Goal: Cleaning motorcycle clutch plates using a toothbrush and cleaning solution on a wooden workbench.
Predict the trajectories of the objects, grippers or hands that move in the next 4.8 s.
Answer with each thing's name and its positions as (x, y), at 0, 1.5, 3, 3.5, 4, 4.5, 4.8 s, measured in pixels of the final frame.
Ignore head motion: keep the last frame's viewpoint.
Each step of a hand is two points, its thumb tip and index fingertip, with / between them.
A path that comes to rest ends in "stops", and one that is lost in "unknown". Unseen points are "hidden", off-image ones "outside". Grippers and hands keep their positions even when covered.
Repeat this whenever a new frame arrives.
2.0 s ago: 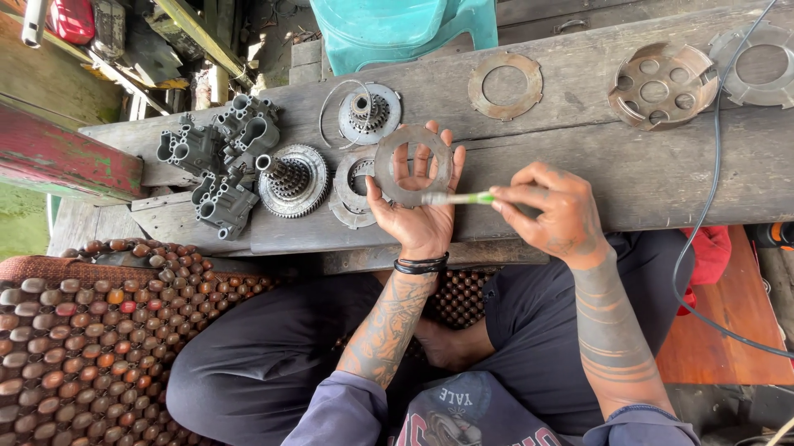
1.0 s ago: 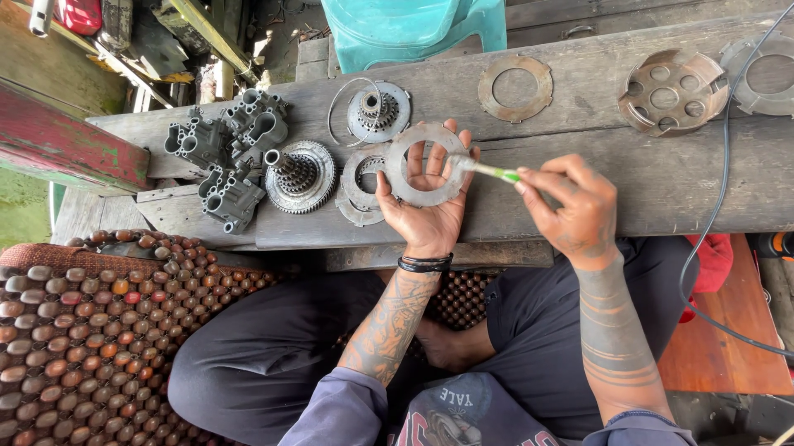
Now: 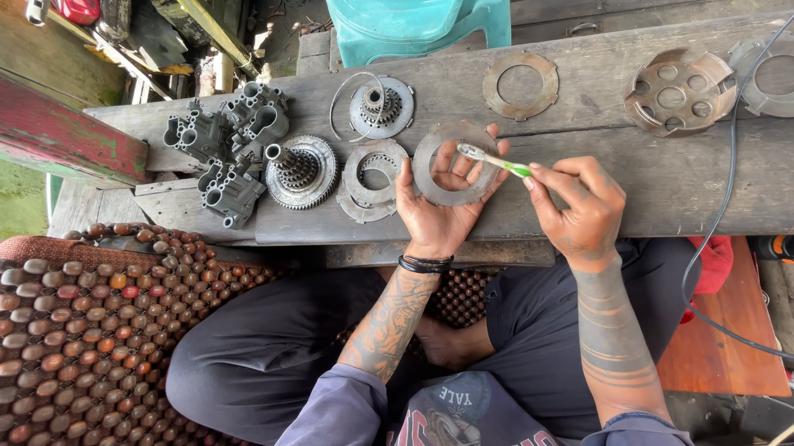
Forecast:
gray metal clutch plate ring: (455, 164) (477, 174) (481, 169) (486, 170) (480, 169) (466, 172) (473, 177)
green and white toothbrush: (517, 170) (531, 162) (533, 155) (533, 155) (533, 155) (521, 161) (521, 144)
left hand: (402, 162)/(458, 140) (430, 166)/(491, 145) (433, 159)/(507, 129) (434, 164)/(509, 130) (429, 163)/(503, 128) (406, 169)/(476, 146) (419, 170)/(487, 130)
right hand: (531, 171)/(531, 168) (547, 166)/(548, 162) unknown

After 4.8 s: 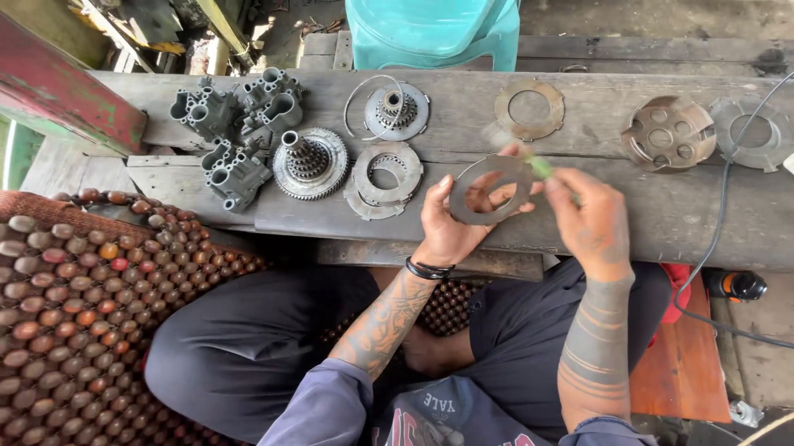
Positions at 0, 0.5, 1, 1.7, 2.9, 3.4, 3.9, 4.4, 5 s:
gray metal clutch plate ring: (491, 190) (471, 174) (479, 177) (489, 184) stops
green and white toothbrush: (536, 165) (527, 168) (515, 182) (531, 180) (512, 198) (515, 195) (529, 188) (534, 180) (519, 197)
left hand: (441, 177)/(509, 148) (424, 168)/(468, 144) (437, 170)/(487, 146) (445, 176)/(500, 153) (445, 171)/(499, 152) (444, 172)/(499, 150) (444, 173)/(501, 151) (449, 173)/(504, 155) (454, 176)/(500, 158)
right hand: (549, 179)/(548, 175) (544, 186)/(547, 183) (531, 192)/(524, 169) (535, 190)/(540, 177) (525, 198)/(530, 193) (532, 194)/(540, 188) (535, 193)/(544, 190) (540, 189)/(545, 185) (533, 193)/(539, 192)

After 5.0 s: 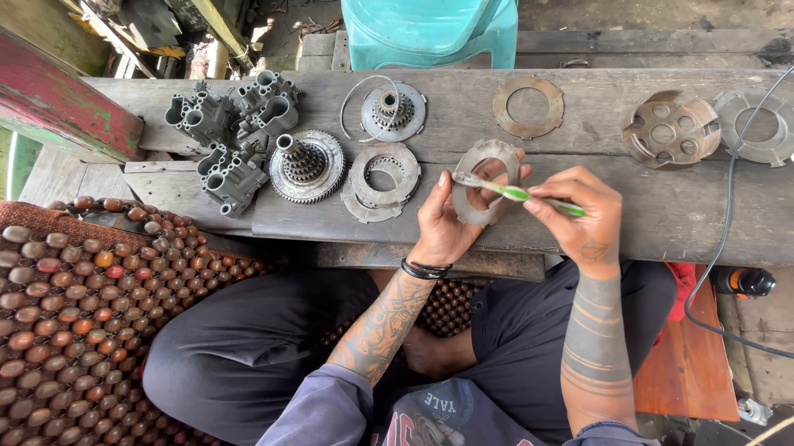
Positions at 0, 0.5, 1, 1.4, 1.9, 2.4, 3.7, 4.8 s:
green and white toothbrush: (516, 193) (523, 186) (528, 180) (527, 182) (519, 187) (519, 189) (531, 174) (525, 183)

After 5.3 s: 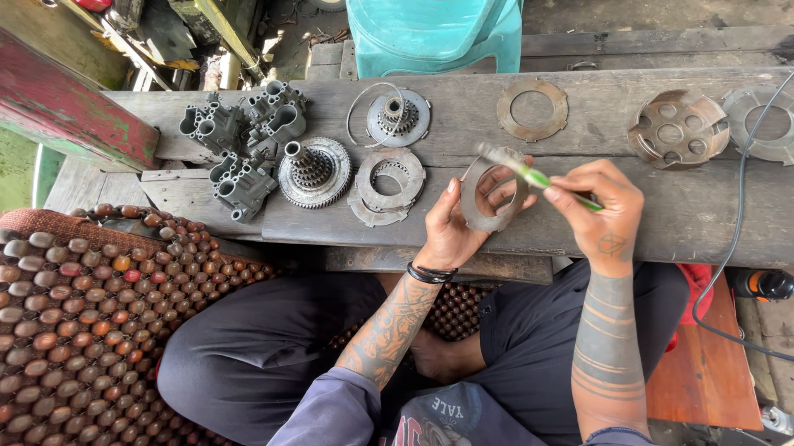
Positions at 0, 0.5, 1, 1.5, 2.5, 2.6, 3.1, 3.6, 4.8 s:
gray metal clutch plate ring: (494, 190) (494, 190) (495, 190) (493, 188) (493, 189) (494, 188) (485, 184) (470, 176) (484, 182)
green and white toothbrush: (537, 178) (541, 173) (536, 177) (532, 180) (535, 166) (528, 170) (532, 170) (513, 162) (513, 162)
left hand: (456, 180)/(496, 158) (455, 180)/(495, 159) (453, 178)/(505, 160) (450, 178)/(511, 156) (444, 181)/(505, 170) (446, 178)/(511, 167) (436, 177)/(500, 156) (428, 171)/(476, 158) (440, 178)/(497, 141)
right hand: (543, 187)/(552, 184) (546, 182)/(552, 182) (543, 184)/(548, 183) (540, 185)/(549, 183) (550, 174)/(552, 172) (543, 178)/(546, 176) (545, 181)/(547, 175) (550, 182)/(555, 197) (535, 174)/(549, 149)

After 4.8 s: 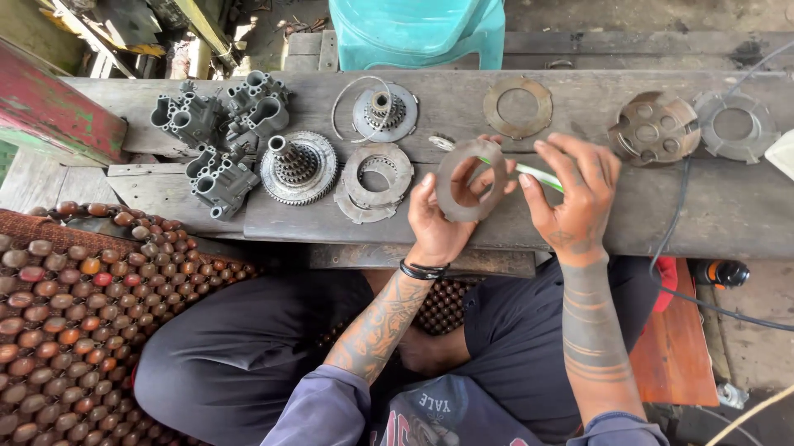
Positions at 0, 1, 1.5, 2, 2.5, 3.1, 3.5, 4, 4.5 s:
gray metal clutch plate ring: (471, 181) (469, 179) (464, 179) (451, 174) (452, 174) (464, 182) stops
green and white toothbrush: (506, 165) (506, 163) (509, 162) (511, 160) (514, 160) (496, 180) (492, 188) (491, 187) (495, 181)
left hand: (427, 178)/(484, 140) (430, 183)/(477, 137) (425, 181)/(471, 151) (409, 178)/(451, 148) (408, 180)/(448, 155) (421, 177)/(472, 152) (415, 175)/(473, 155) (410, 171)/(473, 160) (409, 169)/(471, 157)
right hand: (522, 174)/(534, 148) (522, 170)/(499, 138) (526, 169)/(509, 168) (515, 166)/(522, 154) (514, 167)/(520, 158) (506, 187)/(496, 173) (503, 187)/(500, 171) (507, 184)/(505, 171) (507, 182)/(508, 169)

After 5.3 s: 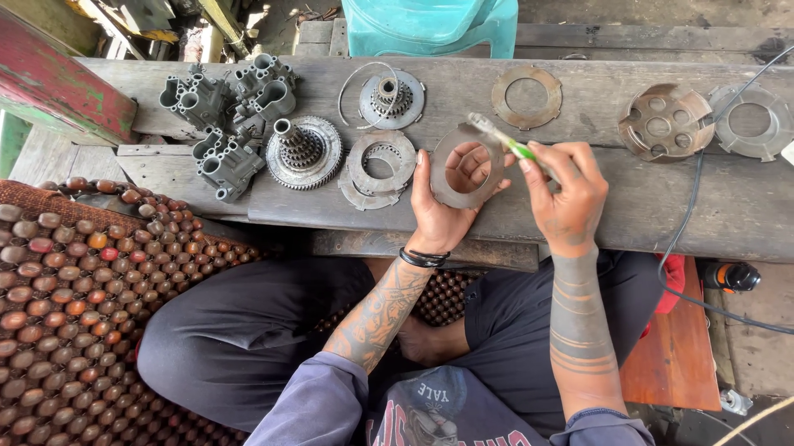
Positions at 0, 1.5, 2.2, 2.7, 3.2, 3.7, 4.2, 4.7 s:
green and white toothbrush: (520, 151) (520, 150) (505, 166) (518, 149) (501, 159) (499, 163) (515, 155) (523, 147)
left hand: (415, 152)/(479, 142) (420, 151)/(478, 144) (421, 150)/(478, 144) (421, 149)/(478, 144) (419, 141)/(479, 138) (423, 138)/(485, 134) (426, 144)/(481, 141) (425, 145)/(483, 142)

